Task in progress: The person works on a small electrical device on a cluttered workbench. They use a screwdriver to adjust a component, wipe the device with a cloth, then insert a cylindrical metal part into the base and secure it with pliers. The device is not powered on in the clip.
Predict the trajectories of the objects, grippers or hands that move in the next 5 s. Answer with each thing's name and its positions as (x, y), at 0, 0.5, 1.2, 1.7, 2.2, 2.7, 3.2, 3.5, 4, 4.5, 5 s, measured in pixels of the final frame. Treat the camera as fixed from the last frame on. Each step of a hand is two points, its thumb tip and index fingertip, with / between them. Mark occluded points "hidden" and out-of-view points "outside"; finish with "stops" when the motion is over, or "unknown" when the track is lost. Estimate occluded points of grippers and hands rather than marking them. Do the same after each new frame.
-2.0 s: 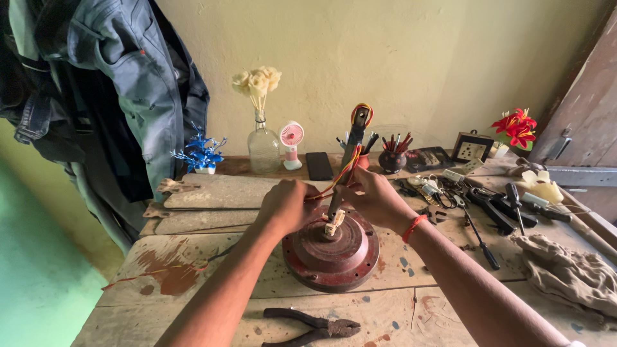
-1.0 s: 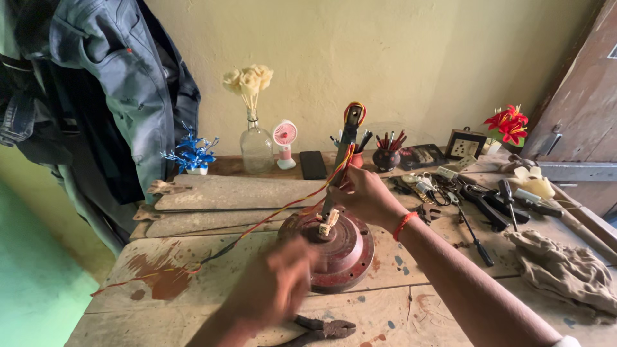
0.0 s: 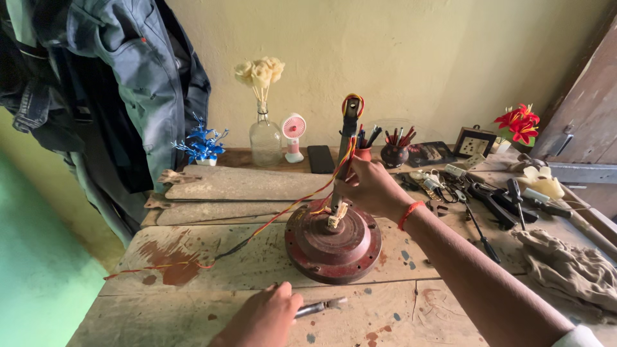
black-handled pliers: (308, 309) (320, 63) (336, 73) (331, 80) (335, 90) (333, 97) (345, 83) (306, 198) (282, 304) (291, 302) (291, 302)
left hand: (292, 318)/(290, 310) (315, 87)/(314, 79) (317, 94)/(334, 73) (312, 99)/(330, 80) (308, 100)/(330, 90) (301, 99)/(326, 94) (321, 94)/(343, 76) (311, 213)/(319, 195) (286, 321)/(277, 288) (327, 228)/(323, 201) (341, 185)/(333, 181)
right hand: (338, 183)/(342, 177) (339, 183)/(343, 177) (338, 185)/(342, 177) (338, 186)/(341, 178) (339, 185)/(341, 178) (336, 189)/(340, 180) (337, 190)/(342, 183) (338, 192)/(340, 181) (336, 192)/(339, 180) (341, 190)/(342, 177) (345, 201)/(342, 189)

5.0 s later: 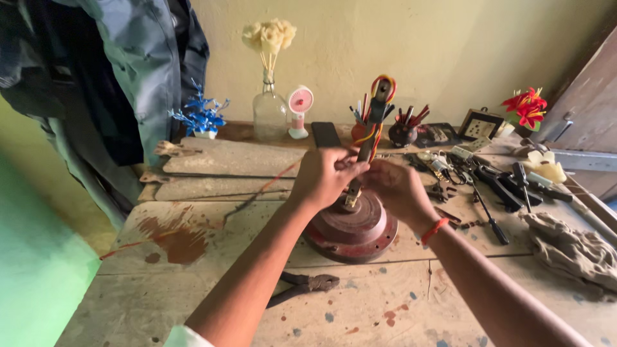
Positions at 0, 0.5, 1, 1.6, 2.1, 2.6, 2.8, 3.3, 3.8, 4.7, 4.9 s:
left hand: (366, 166)/(356, 161) (368, 158)/(356, 157) (364, 163)/(357, 163) (391, 144)/(391, 153) (387, 139)/(375, 157) (386, 141)/(375, 158) (389, 142)/(379, 161) (390, 143)/(384, 156) (387, 141)/(388, 141) (385, 203)/(363, 163) (383, 205)/(361, 167)
right hand: (364, 183)/(360, 170) (367, 172)/(365, 166) (356, 194)/(367, 171) (340, 208)/(362, 177) (342, 205)/(362, 183) (341, 204)/(362, 177) (341, 206)/(360, 178) (343, 206)/(361, 177) (348, 208)/(360, 182) (353, 209)/(366, 183) (358, 205)/(376, 173)

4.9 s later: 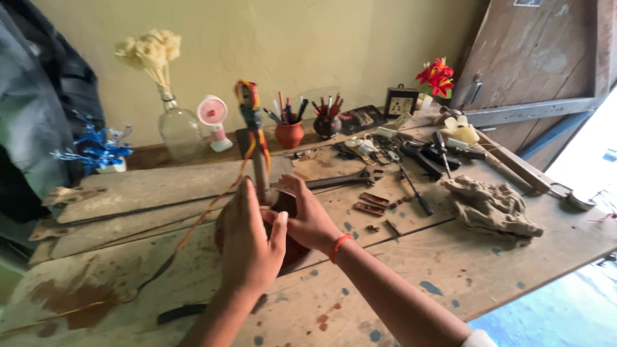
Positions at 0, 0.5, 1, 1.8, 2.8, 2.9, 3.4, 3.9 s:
small metal bolt: (392, 228) (392, 228) (391, 229) (391, 209) (435, 188) (440, 186) (469, 173) (489, 166)
dirty beige cloth rag: (487, 206) (487, 206) (487, 206) (487, 206) (487, 206) (490, 210) (513, 193) (517, 196)
left hand: (283, 214)/(251, 180) (363, 223)/(370, 209) (382, 230)/(378, 221) (391, 221)/(386, 213) (437, 195)/(436, 197) (444, 192)/(441, 195) (474, 181)/(466, 183) (488, 174)/(478, 177)
right hand: (270, 217)/(286, 178) (387, 191)/(383, 175) (394, 224)/(398, 218) (397, 218)/(394, 219) (491, 195)/(485, 178) (495, 194)/(489, 192) (514, 165)/(512, 164) (514, 176)/(498, 165)

